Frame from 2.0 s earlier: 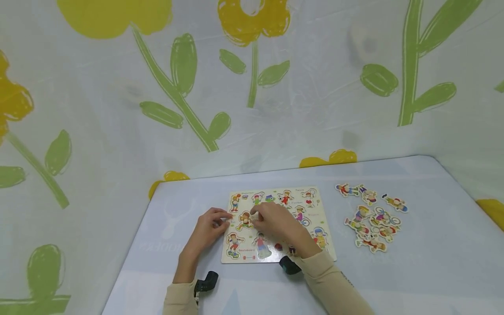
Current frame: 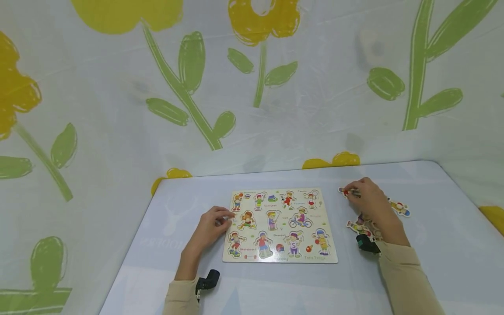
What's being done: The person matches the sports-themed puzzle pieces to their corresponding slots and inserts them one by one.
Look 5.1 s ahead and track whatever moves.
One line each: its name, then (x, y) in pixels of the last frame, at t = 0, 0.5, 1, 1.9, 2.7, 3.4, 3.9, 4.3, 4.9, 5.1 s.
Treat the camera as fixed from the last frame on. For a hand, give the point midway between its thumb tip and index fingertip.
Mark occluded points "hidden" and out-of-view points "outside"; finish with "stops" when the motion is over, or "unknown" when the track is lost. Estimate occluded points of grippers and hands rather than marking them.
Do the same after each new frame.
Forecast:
skater puzzle piece in red and blue: (350, 192) (350, 192) (350, 192) (346, 193) (338, 194) (330, 195) (323, 198) (318, 200) (313, 202) (311, 202)
right hand: (347, 194) (346, 194) (347, 194) (342, 194) (334, 195) (325, 199) (318, 203) (314, 205) (309, 207) (308, 207)

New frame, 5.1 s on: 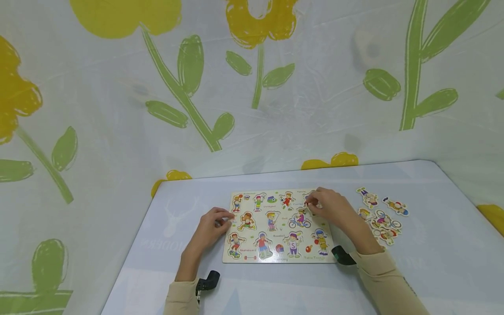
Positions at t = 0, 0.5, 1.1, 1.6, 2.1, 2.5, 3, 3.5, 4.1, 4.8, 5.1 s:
skater puzzle piece in red and blue: (310, 202) (305, 206) (298, 210) (290, 216) (281, 224) (275, 231) (267, 239) (263, 244) stops
right hand: (307, 207) (301, 211) (294, 215) (286, 221) (277, 229) (271, 235) (263, 241) (258, 246) stops

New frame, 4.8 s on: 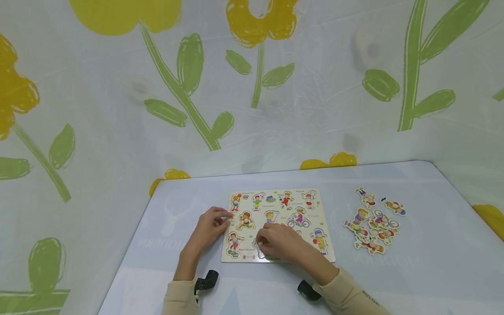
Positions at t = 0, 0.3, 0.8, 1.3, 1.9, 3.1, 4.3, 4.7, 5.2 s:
right hand: (257, 246) (257, 246) (261, 248) (281, 244) (292, 238) (322, 225) (341, 219) (348, 218) (358, 220)

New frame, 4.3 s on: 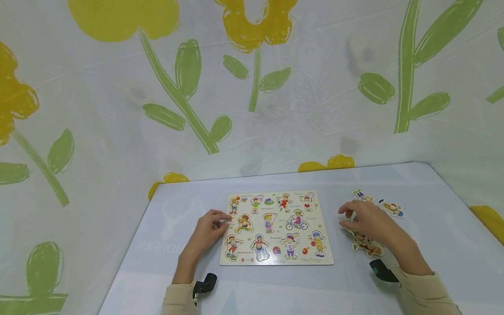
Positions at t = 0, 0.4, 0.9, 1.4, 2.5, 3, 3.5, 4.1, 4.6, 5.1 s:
golfer puzzle piece in purple: (358, 218) (358, 218) (359, 216) (359, 216) (359, 216) (358, 215) (356, 214) (353, 215) (345, 215) (339, 216)
right hand: (339, 221) (346, 220) (356, 222) (357, 222) (357, 222) (355, 219) (354, 217) (350, 218) (343, 217) (337, 217)

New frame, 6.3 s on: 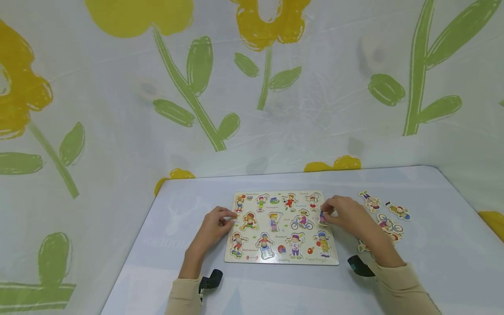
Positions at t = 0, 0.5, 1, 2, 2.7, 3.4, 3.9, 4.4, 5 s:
golfer puzzle piece in purple: (324, 215) (314, 215) (305, 216) (281, 220) (275, 221) stops
right hand: (322, 216) (311, 216) (301, 217) (275, 221) (271, 223) stops

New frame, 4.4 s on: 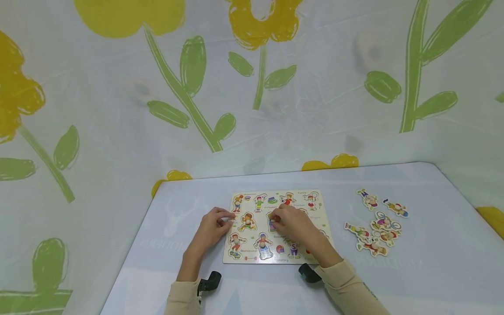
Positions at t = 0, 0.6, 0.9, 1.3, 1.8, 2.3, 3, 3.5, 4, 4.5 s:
right hand: (269, 223) (269, 223) (276, 221) (299, 223) (325, 225) (341, 226) (351, 229) (353, 232) (353, 228) (351, 227)

